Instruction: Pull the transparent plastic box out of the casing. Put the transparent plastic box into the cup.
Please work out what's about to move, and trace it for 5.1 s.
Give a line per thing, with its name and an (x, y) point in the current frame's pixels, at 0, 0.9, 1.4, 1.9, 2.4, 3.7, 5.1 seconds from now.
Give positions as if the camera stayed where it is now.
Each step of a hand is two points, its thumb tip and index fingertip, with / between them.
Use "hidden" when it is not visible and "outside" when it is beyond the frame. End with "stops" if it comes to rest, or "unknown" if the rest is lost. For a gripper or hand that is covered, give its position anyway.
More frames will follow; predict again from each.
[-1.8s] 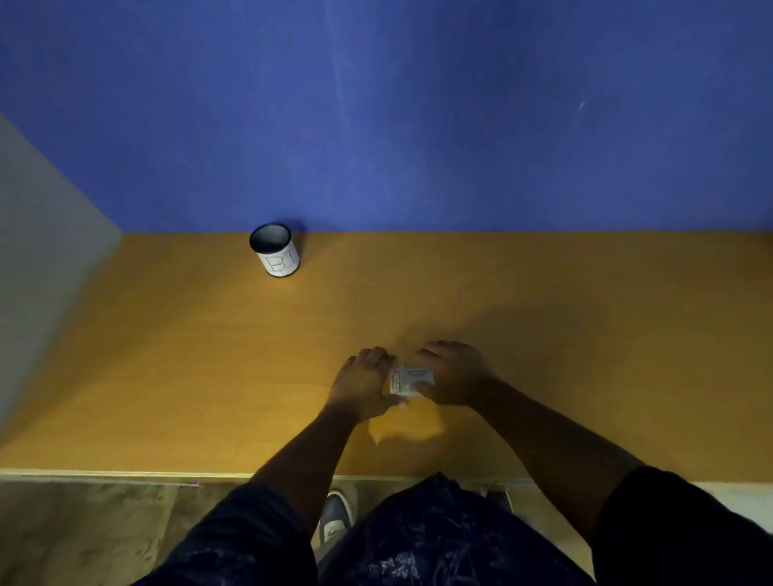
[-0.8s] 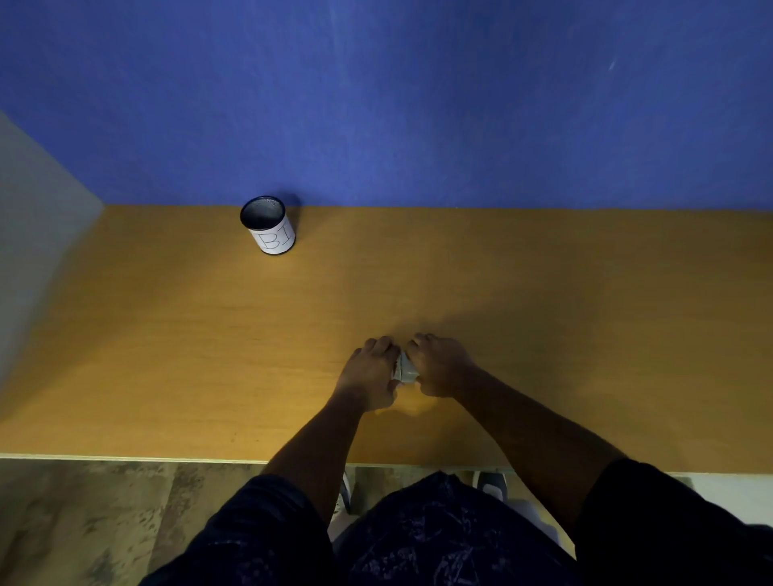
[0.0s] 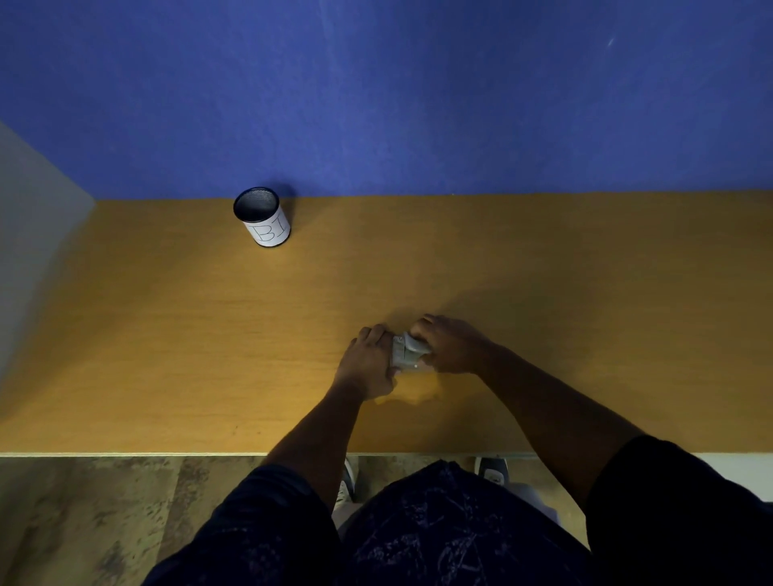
grey hole punch casing: (415, 347) (487, 335) (483, 334) (497, 335) hidden hidden hidden
transparent plastic box: (403, 359) (421, 356) (422, 360) (406, 318) (348, 268) (251, 209) (358, 263)
left hand: (396, 376)/(392, 338) (402, 374)/(402, 339) (403, 377)/(404, 338) (386, 339)/(378, 310) (330, 287)/(323, 256) (274, 217)/(237, 197) (349, 282)/(333, 249)
right hand: (421, 362)/(416, 337) (479, 323)/(499, 332) (475, 329)/(501, 330) (433, 307)/(427, 317) (368, 273)/(368, 277) (266, 205)/(259, 198) (380, 272)/(384, 275)

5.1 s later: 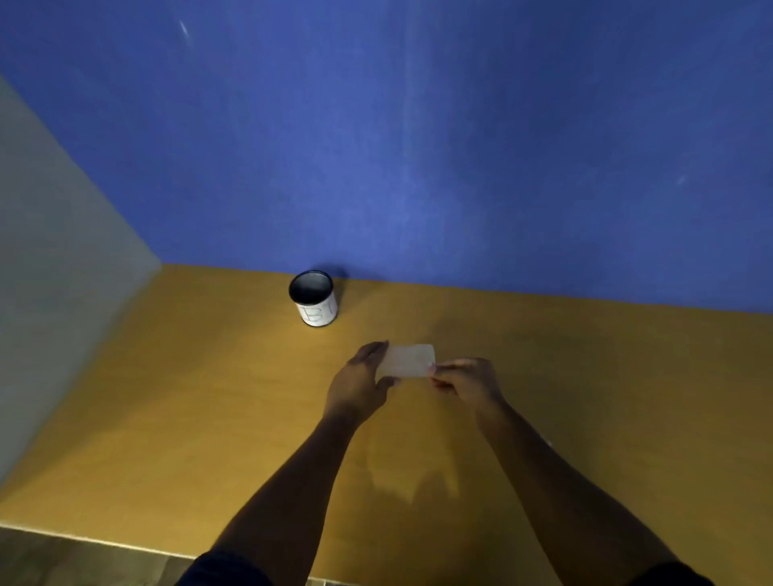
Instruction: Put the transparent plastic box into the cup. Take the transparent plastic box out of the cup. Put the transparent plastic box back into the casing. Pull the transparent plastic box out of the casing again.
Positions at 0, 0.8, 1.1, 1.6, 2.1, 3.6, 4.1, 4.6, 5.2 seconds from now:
grey hole punch casing: hidden (544, 464) (542, 465) (515, 457) (440, 474) (456, 475) (462, 453) (462, 434) (471, 429)
transparent plastic box: (407, 360) (435, 452) (441, 465) (444, 474) (430, 482) hidden hidden hidden hidden
left hand: (396, 379)/(383, 342) (415, 477)/(417, 433) (424, 498)/(422, 445) (427, 505)/(428, 456) (431, 505)/(426, 453) (432, 467)/(432, 458) (418, 445)/(431, 433) (425, 436)/(433, 430) (440, 435)/(444, 408)
right hand: (430, 373)/(434, 376) (527, 475)/(564, 460) (529, 487)/(562, 466) (506, 468)/(524, 448) (448, 488)/(443, 451) (468, 473)/(466, 444) (488, 434)/(485, 437) (482, 431)/(478, 424) (491, 439)/(485, 423)

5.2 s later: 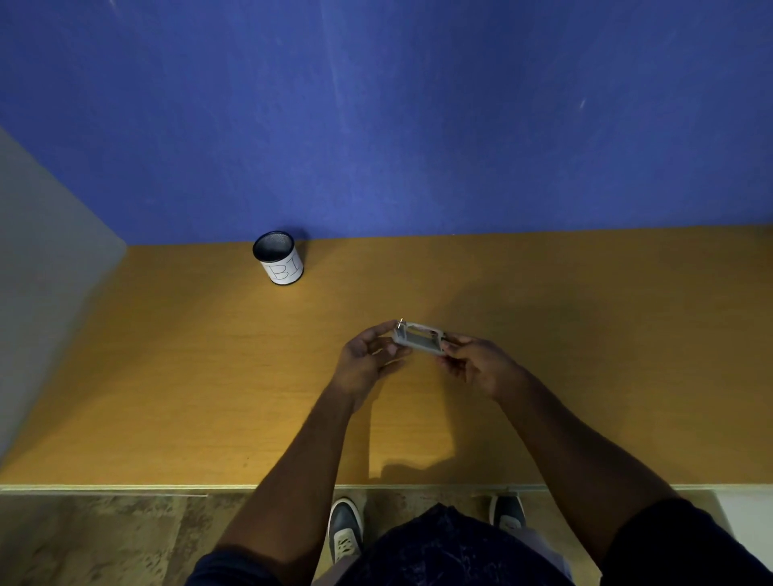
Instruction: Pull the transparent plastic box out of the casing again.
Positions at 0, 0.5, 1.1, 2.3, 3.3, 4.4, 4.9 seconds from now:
grey hole punch casing: (419, 337) (419, 341) (413, 358) (419, 318) (414, 252) (404, 288) (412, 297)
transparent plastic box: hidden hidden hidden (419, 318) (414, 252) (402, 297) (409, 306)
left hand: (396, 350)/(398, 328) (412, 334)/(402, 331) (408, 338)/(400, 338) (405, 334)/(405, 327) (404, 273)/(402, 266) (399, 290)/(409, 291) (387, 287)/(408, 292)
right hand: (442, 350)/(437, 339) (432, 353)/(423, 356) (417, 332)/(417, 332) (429, 319)/(428, 317) (444, 250)/(439, 249) (412, 283)/(405, 285) (420, 291)/(411, 284)

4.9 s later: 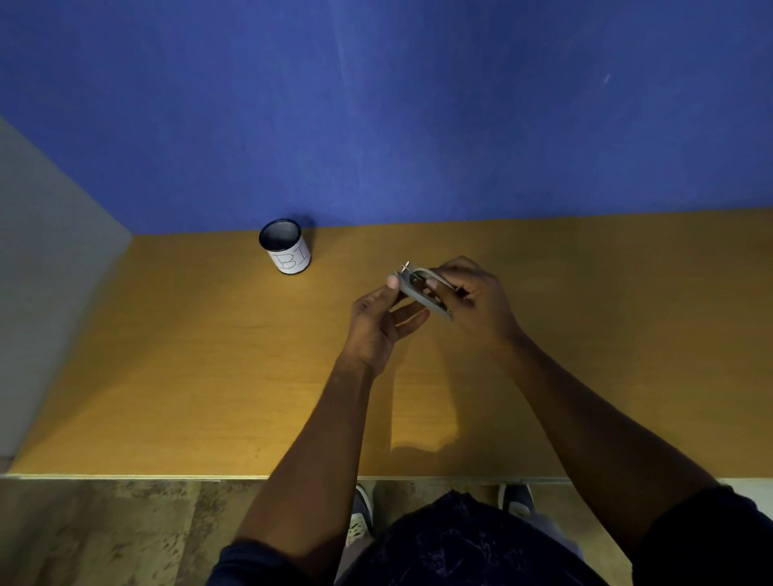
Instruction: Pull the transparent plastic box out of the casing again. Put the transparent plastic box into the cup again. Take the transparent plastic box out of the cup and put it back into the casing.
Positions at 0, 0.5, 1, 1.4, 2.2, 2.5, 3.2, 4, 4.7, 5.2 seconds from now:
grey hole punch casing: (425, 288) (424, 288) (435, 277) (473, 257) (461, 285) (448, 292) (454, 303) (450, 299) (406, 309) (419, 304)
transparent plastic box: (422, 297) (421, 298) (430, 305) (426, 295) (400, 256) (321, 234) (266, 219) (281, 237) (400, 321) (414, 318)
left hand: (400, 277)/(420, 282) (399, 282)/(417, 283) (409, 293)/(417, 283) (402, 289)/(404, 276) (368, 257)/(368, 246) (308, 241)/(293, 239) (252, 223)/(254, 229) (261, 236)/(262, 239) (395, 317)/(406, 305) (398, 312)/(413, 304)
right hand: (433, 281)/(424, 274) (434, 280)/(428, 277) (445, 269)/(439, 272) (483, 270)/(474, 254) (470, 294)/(458, 284) (455, 300)/(442, 289) (468, 306)/(450, 299) (464, 306)/(451, 296) (431, 320)/(417, 298) (440, 316)/(439, 297)

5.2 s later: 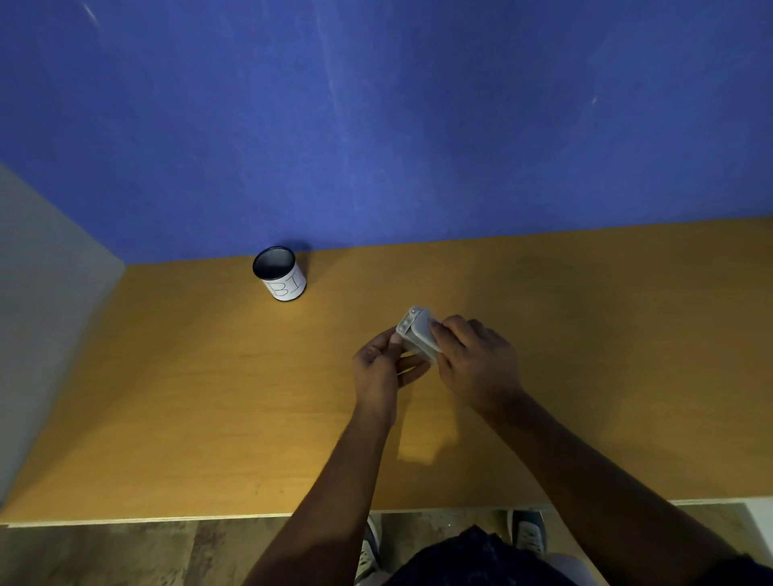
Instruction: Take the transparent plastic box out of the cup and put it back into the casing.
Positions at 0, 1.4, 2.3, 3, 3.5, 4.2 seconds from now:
grey hole punch casing: (419, 331) (444, 362) (434, 358) (429, 350) (441, 366) (445, 383)
transparent plastic box: (414, 346) hidden hidden (425, 362) (440, 381) (445, 396)
left hand: (398, 339)/(413, 330) (417, 344)/(428, 344) (417, 377)/(427, 358) (426, 374)/(423, 358) (416, 380)/(419, 374) (425, 396)/(425, 395)
right hand: (441, 343)/(439, 323) (448, 343)/(442, 336) (448, 360)/(445, 362) (450, 364)/(448, 352) (468, 377)/(462, 359) (470, 384)/(470, 385)

